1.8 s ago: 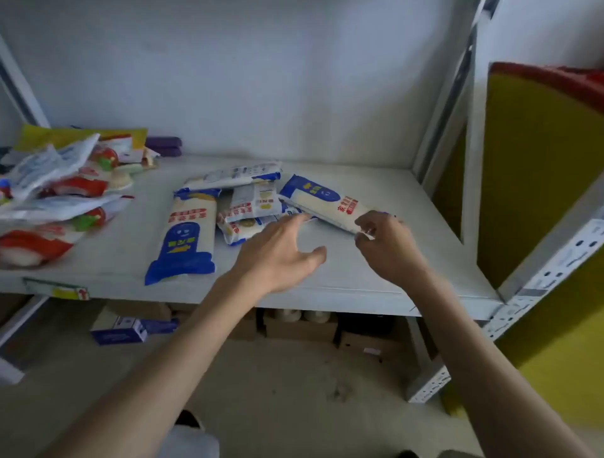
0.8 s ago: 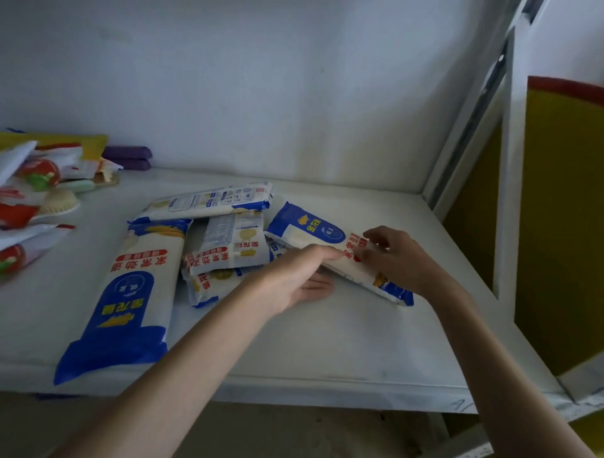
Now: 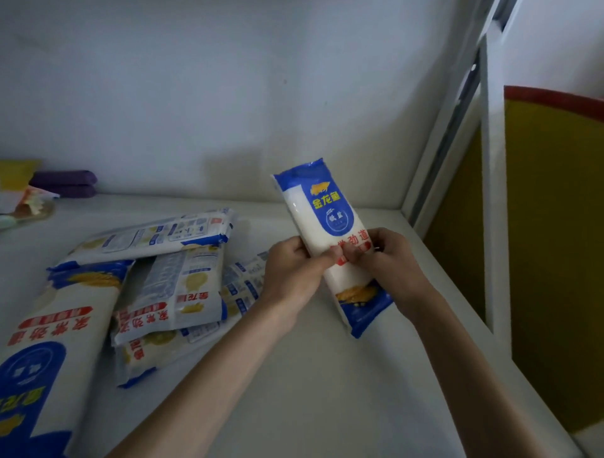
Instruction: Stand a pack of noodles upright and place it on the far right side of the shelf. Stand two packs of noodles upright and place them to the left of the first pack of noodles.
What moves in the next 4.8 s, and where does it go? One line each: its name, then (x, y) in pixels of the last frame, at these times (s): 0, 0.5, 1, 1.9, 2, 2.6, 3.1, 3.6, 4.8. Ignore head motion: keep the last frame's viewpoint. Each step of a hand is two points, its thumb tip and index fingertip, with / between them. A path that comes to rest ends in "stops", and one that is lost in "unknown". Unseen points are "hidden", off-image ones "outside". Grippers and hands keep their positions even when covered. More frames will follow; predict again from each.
blue and white noodle pack: (337, 241) (342, 200) (333, 201) (312, 170) (311, 169) (325, 161) stops
left hand: (339, 250)/(334, 242) (321, 223)/(321, 203) (329, 222)/(318, 202) (309, 179)/(299, 174) (309, 178)/(300, 174) (311, 201)/(304, 189) (315, 196)/(309, 182) (315, 197)/(304, 183) (110, 226)/(79, 249)
right hand: (343, 242)/(353, 235) (336, 228)/(354, 218) (325, 240)/(327, 219) (307, 197)/(315, 186) (307, 195)/(315, 185) (324, 200)/(332, 180) (338, 194)/(343, 171) (335, 187)/(347, 175) (209, 207)/(229, 221)

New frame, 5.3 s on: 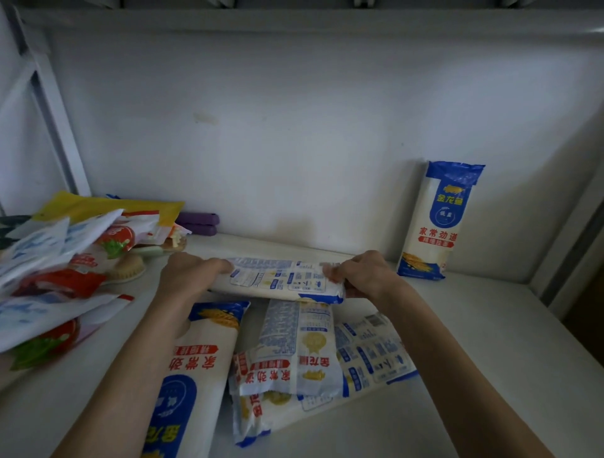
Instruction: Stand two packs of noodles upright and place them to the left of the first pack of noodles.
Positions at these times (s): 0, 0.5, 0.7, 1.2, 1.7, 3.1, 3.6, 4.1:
blue and white noodle pack: (275, 279) (318, 237) (338, 226) (380, 228) (378, 226) (385, 215) stops
blue and white noodle pack: (294, 344) (294, 344) (294, 344) (294, 344) (294, 344) (294, 344) (294, 344) (299, 326)
left hand: (234, 263)/(213, 265) (280, 214)/(278, 203) (307, 192)/(311, 182) (386, 189)/(367, 153) (372, 274)/(375, 251) (369, 266)/(361, 257) (338, 251)/(323, 235) (304, 288)/(275, 302)
right hand: (322, 269)/(332, 278) (365, 259)/(374, 247) (375, 263)/(385, 253) (377, 280)/(386, 264) (376, 280)/(387, 265) (385, 272)/(385, 263) (377, 259)/(374, 264) (316, 285)/(329, 297)

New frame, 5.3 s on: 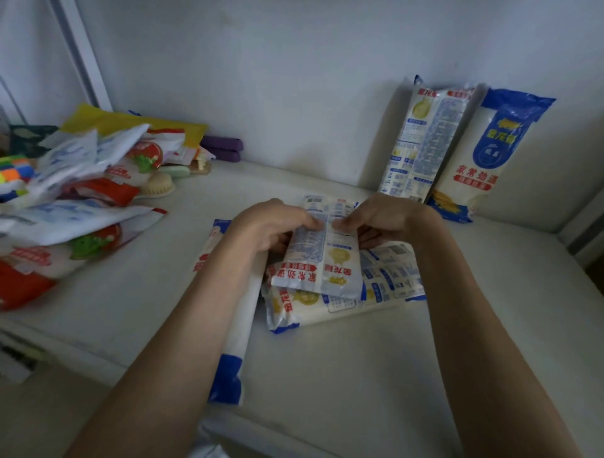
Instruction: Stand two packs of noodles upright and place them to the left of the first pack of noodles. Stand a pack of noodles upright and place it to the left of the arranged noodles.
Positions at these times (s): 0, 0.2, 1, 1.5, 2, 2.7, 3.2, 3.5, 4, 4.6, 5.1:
blue and white noodle pack: (323, 245) (328, 240) (382, 135) (370, 144) (365, 139) (367, 137) stops
blue and white noodle pack: (241, 302) (241, 302) (241, 302) (241, 302) (241, 302) (241, 302) (241, 302) (241, 302) (218, 295) (207, 267) (271, 116)
left hand: (328, 230)/(309, 228) (330, 232)/(310, 225) (363, 155)/(356, 138) (349, 208)/(350, 192) (346, 194)/(343, 185) (342, 187)/(338, 185) (358, 179)/(342, 186) (306, 203)/(286, 191) (224, 253)/(193, 267) (210, 235)/(203, 223) (275, 110)/(262, 106)
right hand: (332, 227)/(340, 231) (339, 229)/(342, 227) (382, 182)/(394, 148) (367, 195)/(378, 182) (368, 190)/(379, 179) (371, 183)/(378, 180) (353, 209)/(364, 201) (329, 224)/(343, 215) (243, 257)/(269, 248) (248, 219)/(263, 213) (307, 105)/(316, 104)

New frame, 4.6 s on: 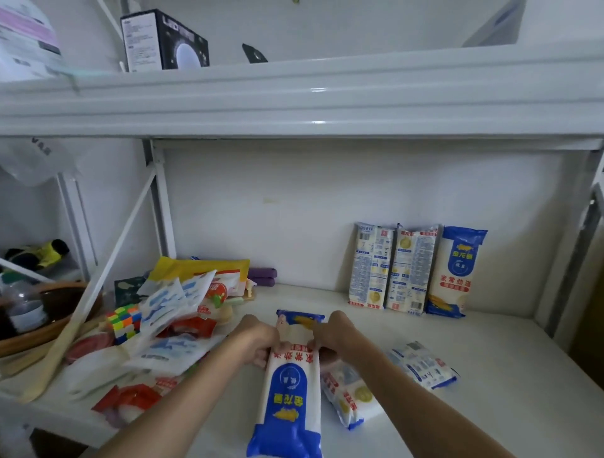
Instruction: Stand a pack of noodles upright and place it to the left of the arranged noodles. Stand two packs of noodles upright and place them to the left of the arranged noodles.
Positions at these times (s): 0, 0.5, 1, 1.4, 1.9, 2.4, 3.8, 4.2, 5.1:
blue and white noodle pack: (291, 378) (318, 275) (334, 259) stops
blue and white noodle pack: (382, 382) (382, 382) (382, 382) (382, 382) (382, 382) (382, 382) (317, 292) (298, 264) (299, 257)
left hand: (287, 353)/(279, 344) (313, 260)/(305, 258) (331, 248)/(325, 248) (330, 251)/(326, 251) (331, 276)/(312, 269) (397, 357)/(367, 349) (316, 300)/(306, 299) (297, 273)/(288, 273) (303, 281)/(289, 270)
right hand: (309, 338)/(317, 332) (333, 254)/(337, 252) (353, 248)/(350, 249) (353, 249)/(353, 246) (382, 284)/(389, 281) (407, 341)/(425, 334) (321, 260)/(340, 248) (303, 243)/(313, 228) (320, 251)/(318, 231)

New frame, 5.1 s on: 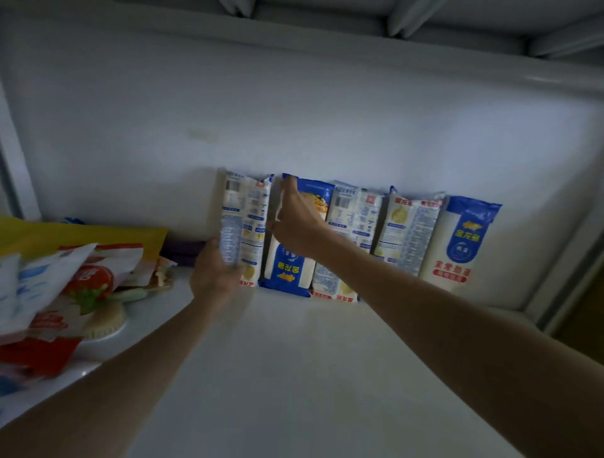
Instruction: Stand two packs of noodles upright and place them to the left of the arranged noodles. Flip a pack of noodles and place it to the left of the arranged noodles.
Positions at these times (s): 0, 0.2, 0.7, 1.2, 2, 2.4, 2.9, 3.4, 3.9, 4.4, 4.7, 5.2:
blue and white noodle pack: (406, 239) (406, 239) (406, 239) (406, 250) (409, 256) (417, 264) (411, 282) (420, 273) (408, 287) (387, 292) (396, 286) (410, 263)
left hand: (248, 264)/(227, 246) (266, 270)/(241, 237) (416, 297)/(392, 268) (404, 291)/(384, 267) (392, 286)/(379, 262) (396, 283)/(381, 260) (411, 279)/(406, 271) (416, 266)/(400, 259) (444, 247)/(412, 259) (424, 263)/(401, 250) (419, 280)/(400, 256) (390, 317)/(381, 293)
right hand: (277, 221)/(276, 189) (315, 253)/(308, 223) (418, 286)/(422, 271) (419, 289)/(427, 276) (404, 293)/(412, 275) (409, 300)/(416, 277) (431, 318)/(422, 290) (435, 288)/(434, 281) (405, 313)/(402, 285) (397, 320)/(385, 298) (401, 314)/(396, 295) (407, 292)/(412, 276)

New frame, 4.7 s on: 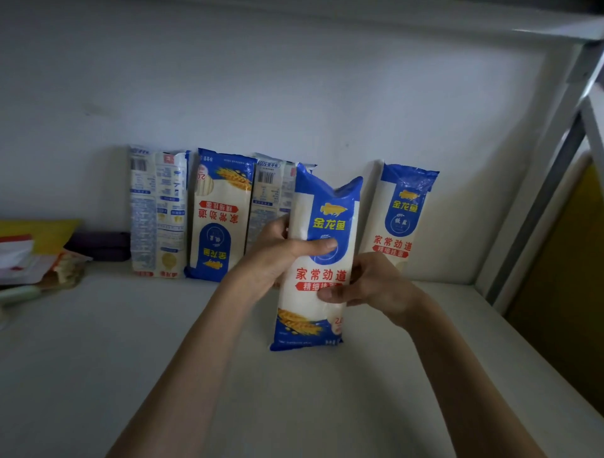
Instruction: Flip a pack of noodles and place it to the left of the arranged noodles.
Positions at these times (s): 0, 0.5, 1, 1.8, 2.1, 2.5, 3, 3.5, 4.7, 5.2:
blue and white noodle pack: (397, 225) (397, 225) (397, 225) (396, 227) (394, 228) (396, 228) (402, 229) (401, 230) (394, 233) (393, 236)
blue and white noodle pack: (318, 262) (342, 238) (337, 233) (334, 229) (336, 228) stops
left hand: (337, 252)/(323, 228) (322, 299)/(315, 273) (323, 289)/(304, 277) (327, 291)/(330, 262) (343, 301)/(339, 260) (353, 308)/(341, 259) (318, 281)/(316, 273) (319, 280)/(314, 266) (317, 284)/(314, 269) (317, 284)/(313, 271)
right hand: (322, 292)/(321, 272) (335, 269)/(343, 252) (335, 277)/(345, 263) (355, 281)/(400, 262) (364, 283)/(398, 254) (369, 280)/(406, 252) (373, 259)/(400, 254) (366, 277)/(397, 254) (378, 243)/(389, 243) (398, 237)/(395, 240)

